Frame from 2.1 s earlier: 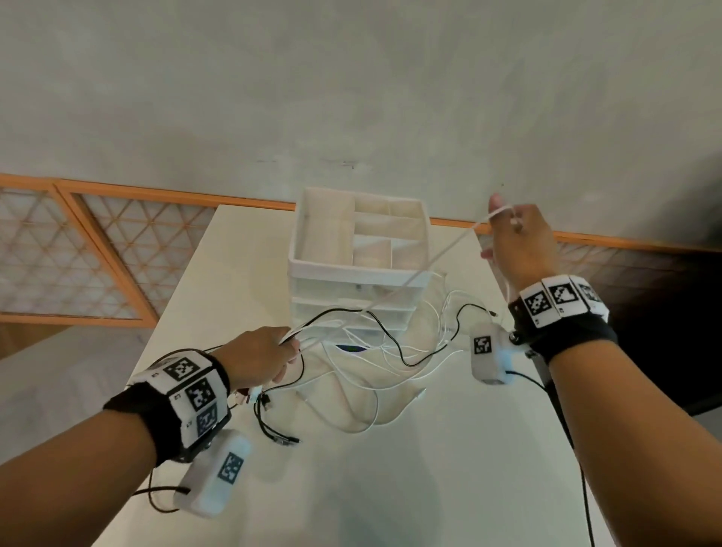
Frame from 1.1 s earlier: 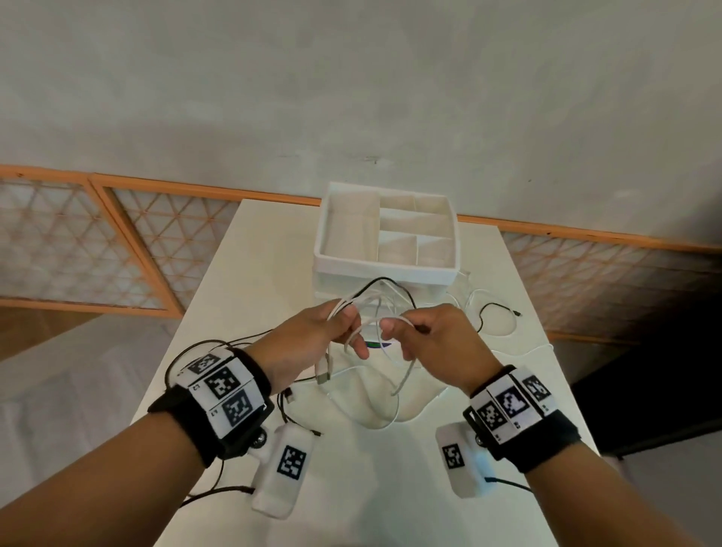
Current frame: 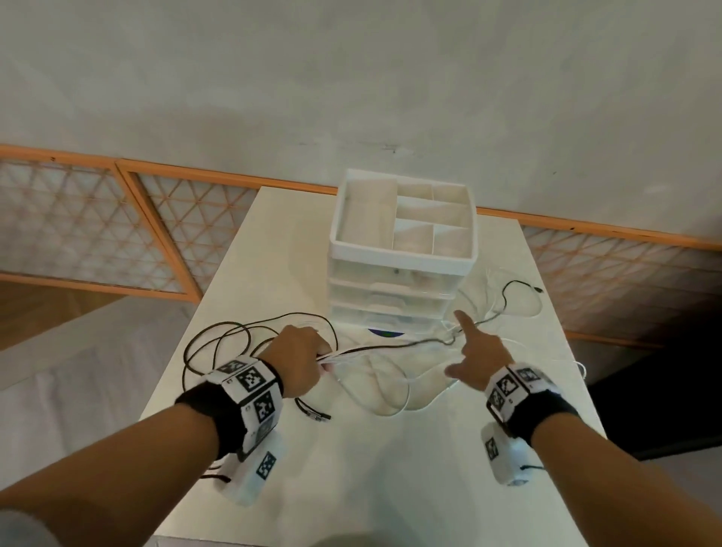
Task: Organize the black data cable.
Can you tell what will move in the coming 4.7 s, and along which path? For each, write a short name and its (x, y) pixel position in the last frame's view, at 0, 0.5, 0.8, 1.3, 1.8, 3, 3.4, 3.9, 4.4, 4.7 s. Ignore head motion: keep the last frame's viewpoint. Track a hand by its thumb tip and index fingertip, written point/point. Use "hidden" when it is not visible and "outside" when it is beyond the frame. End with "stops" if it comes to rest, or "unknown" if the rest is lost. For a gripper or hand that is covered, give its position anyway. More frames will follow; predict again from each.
bundle of white and black cables: (395, 346) (397, 320) (387, 300) (420, 320) (401, 268) (419, 320) (377, 317) (379, 302) (409, 299) (393, 317)
left hand: (322, 361)/(328, 370) (324, 319)/(314, 340) (360, 286)/(366, 301) (354, 308)/(345, 327) (402, 228)/(399, 248) (332, 306)/(335, 329) (372, 318)/(376, 338) (350, 308)/(356, 329) (351, 277)/(353, 294) (377, 313)/(370, 326)
right hand: (445, 366)/(455, 319) (388, 425)/(395, 417) (430, 296)/(426, 288) (545, 258)/(547, 241) (405, 241)/(403, 264) (513, 301)/(525, 274) (375, 324)/(363, 309) (390, 309)/(403, 313) (432, 333)/(482, 320) (379, 347)/(400, 288)

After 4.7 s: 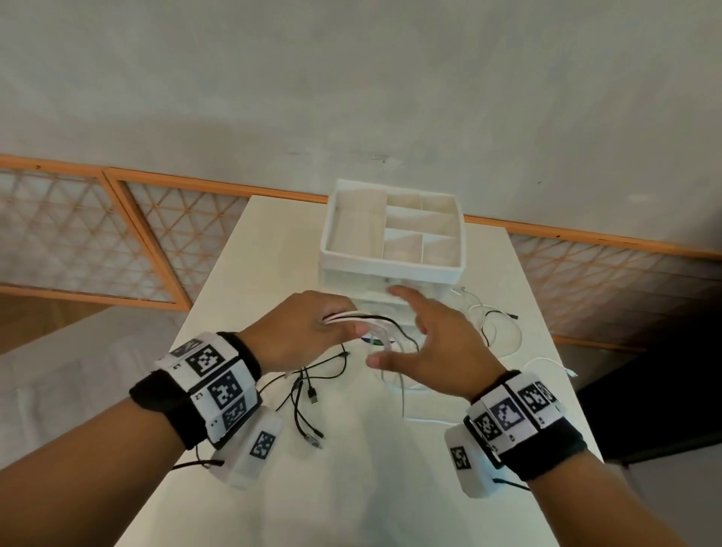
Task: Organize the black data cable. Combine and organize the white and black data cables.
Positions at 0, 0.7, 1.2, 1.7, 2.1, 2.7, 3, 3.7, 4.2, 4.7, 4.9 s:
bundle of white and black cables: (384, 326) (430, 369) (444, 357) (376, 326) (454, 295) (482, 306) (487, 327) (421, 322) (428, 345) (466, 334) (450, 334)
thick black data cable: (297, 408) (297, 408) (246, 367) (337, 352) (350, 282) (388, 275) (397, 310) (441, 276) (429, 298) (461, 323) (459, 325)
left hand: (368, 323)/(361, 335) (339, 389)/(349, 392) (255, 432)/(254, 417) (341, 345)/(355, 346) (278, 357)/(286, 362) (307, 318)/(317, 335) (312, 283)/(327, 293) (381, 325)/(389, 303) (391, 296)/(402, 245) (471, 384)/(441, 337) (470, 388)/(454, 363)
right hand: (370, 356)/(391, 296) (321, 406)/(332, 390) (366, 349)/(372, 383) (351, 332)/(349, 302) (445, 244)/(439, 258) (477, 263)/(476, 263) (493, 273)/(493, 292) (401, 308)/(403, 330) (386, 333)/(391, 350) (403, 369)/(408, 355) unknown

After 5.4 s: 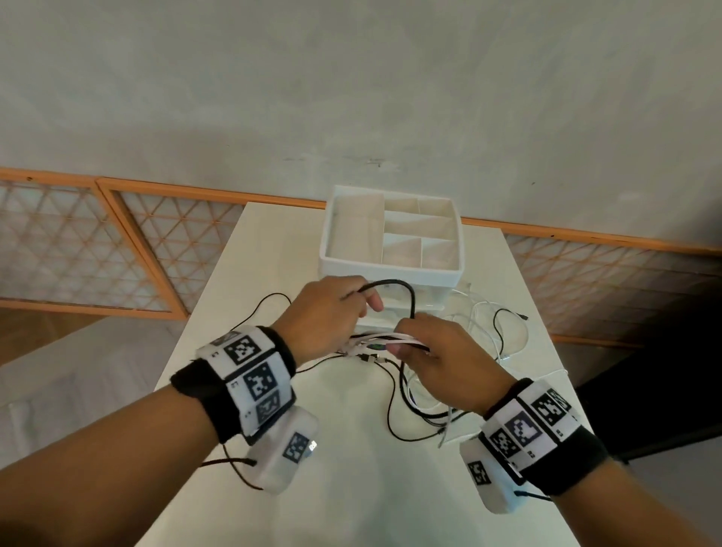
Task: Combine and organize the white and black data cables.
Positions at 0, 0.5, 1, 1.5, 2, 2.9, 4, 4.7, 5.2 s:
bundle of white and black cables: (406, 342) (388, 324) (401, 290) (449, 297) (442, 357) (458, 366) (468, 333) (394, 293) (372, 329)
thick black data cable: (408, 295) (381, 390) hidden hidden hidden hidden hidden hidden hidden
thin black data cable: (333, 358) (333, 358) (333, 358) (333, 358) (333, 358) (293, 352) (275, 301) (311, 344) (304, 338)
left hand: (361, 295)/(383, 307) (408, 336)/(400, 311) (341, 206)/(341, 259) (336, 328)/(303, 349) (368, 370)/(350, 394) (315, 448)/(304, 425) (420, 291)/(415, 308) (291, 202)/(291, 249) (294, 251)/(290, 281)
right hand: (389, 341)/(396, 352) (381, 328)/(363, 329) (441, 346)/(452, 357) (559, 258)/(554, 248) (349, 400)/(351, 386) (374, 362)/(386, 391) (376, 345)/(367, 344) (488, 322)/(510, 308) (471, 319)/(478, 288)

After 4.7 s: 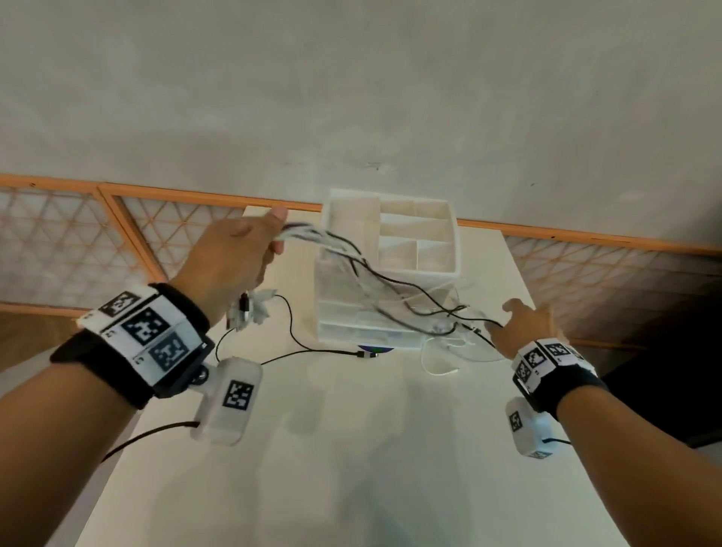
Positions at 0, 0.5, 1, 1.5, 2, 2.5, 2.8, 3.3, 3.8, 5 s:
bundle of white and black cables: (389, 295) (367, 331) (363, 329) (346, 333) (371, 337) (388, 378) (387, 371) (391, 371) (388, 335) (399, 332)
thin black data cable: (305, 347) (298, 339) (305, 339) (313, 351) (361, 325) (413, 311) (400, 367) (392, 305) hidden hidden
left hand: (283, 205)/(284, 253) (289, 254)/(285, 284) (309, 269)/(300, 293) (316, 307)/(304, 326) (340, 277)/(343, 289) (302, 333)/(289, 357) (319, 319)/(309, 342) (329, 320)/(321, 343) (378, 308)/(372, 343) (368, 358)/(381, 328)
right hand: (486, 324)/(508, 310) (468, 322)/(475, 291) (331, 368)/(328, 344) (348, 349)/(345, 352) (398, 327)/(390, 329) (535, 295)/(528, 286) (451, 315)/(461, 275) (459, 274)/(460, 278) (345, 362)/(346, 318) (366, 336)/(358, 310)

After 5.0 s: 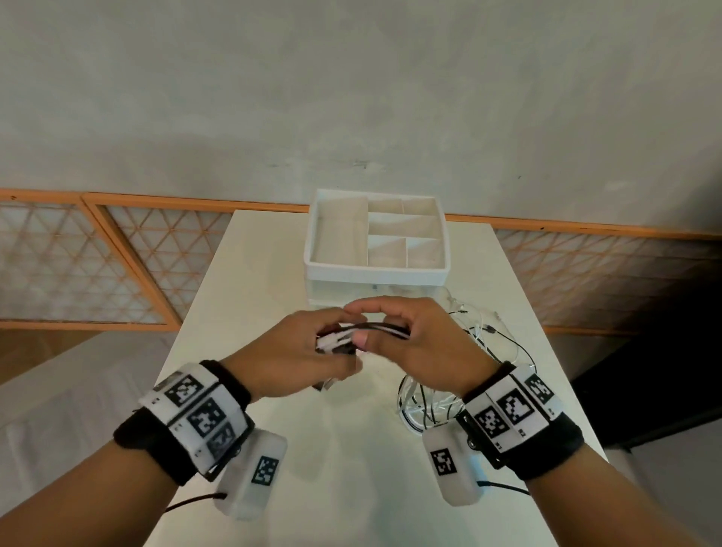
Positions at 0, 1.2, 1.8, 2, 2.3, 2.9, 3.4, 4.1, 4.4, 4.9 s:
bundle of white and black cables: (389, 332) (384, 319) (383, 319) (381, 320) (381, 326) (373, 327) (370, 328) (385, 316) (380, 300) (394, 291)
left hand: (360, 359)/(372, 329) (345, 251)/(376, 307) (374, 267)/(378, 260) (394, 302)/(374, 292) (367, 289)/(359, 315) (349, 290)/(359, 298) (352, 301)/(344, 300) (376, 284)/(365, 325) (355, 264)/(353, 289) (317, 246)/(306, 274)
right hand: (356, 337)/(347, 311) (367, 324)/(367, 300) (352, 326)/(360, 281) (357, 324)/(355, 299) (355, 334)/(356, 301) (348, 331)/(341, 305) (346, 339)/(350, 316) (380, 324)/(391, 313) (388, 324)/(396, 324) (459, 308)/(468, 251)

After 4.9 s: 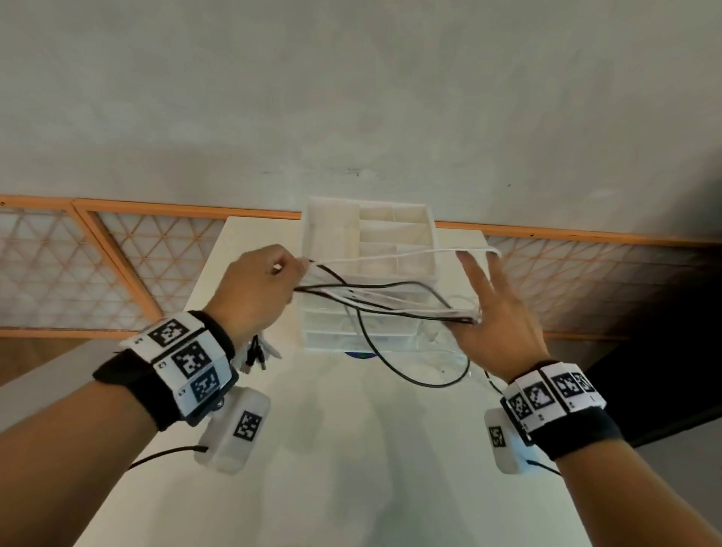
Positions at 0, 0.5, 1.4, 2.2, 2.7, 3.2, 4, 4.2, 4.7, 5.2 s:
bundle of white and black cables: (384, 298) (406, 287) (354, 314) (344, 297) (359, 267) (386, 239) (409, 246) (387, 239) (358, 263) (352, 257)
left hand: (307, 254)/(297, 281) (281, 279)/(274, 303) (333, 225)/(332, 256) (284, 182)/(283, 211) (312, 218)/(312, 247) (279, 252)/(280, 277) (402, 221)/(395, 263) (352, 185)/(343, 216) (300, 197)/(299, 228) (293, 201)/(285, 231)
right hand: (448, 314)/(457, 258) (522, 246)/(516, 244) (357, 272)/(365, 246) (421, 322)/(405, 306) (386, 270)/(383, 274) (459, 192)/(473, 214) (391, 240)/(428, 245) (406, 301)/(425, 299) (407, 348)/(438, 375) (462, 345)/(452, 338)

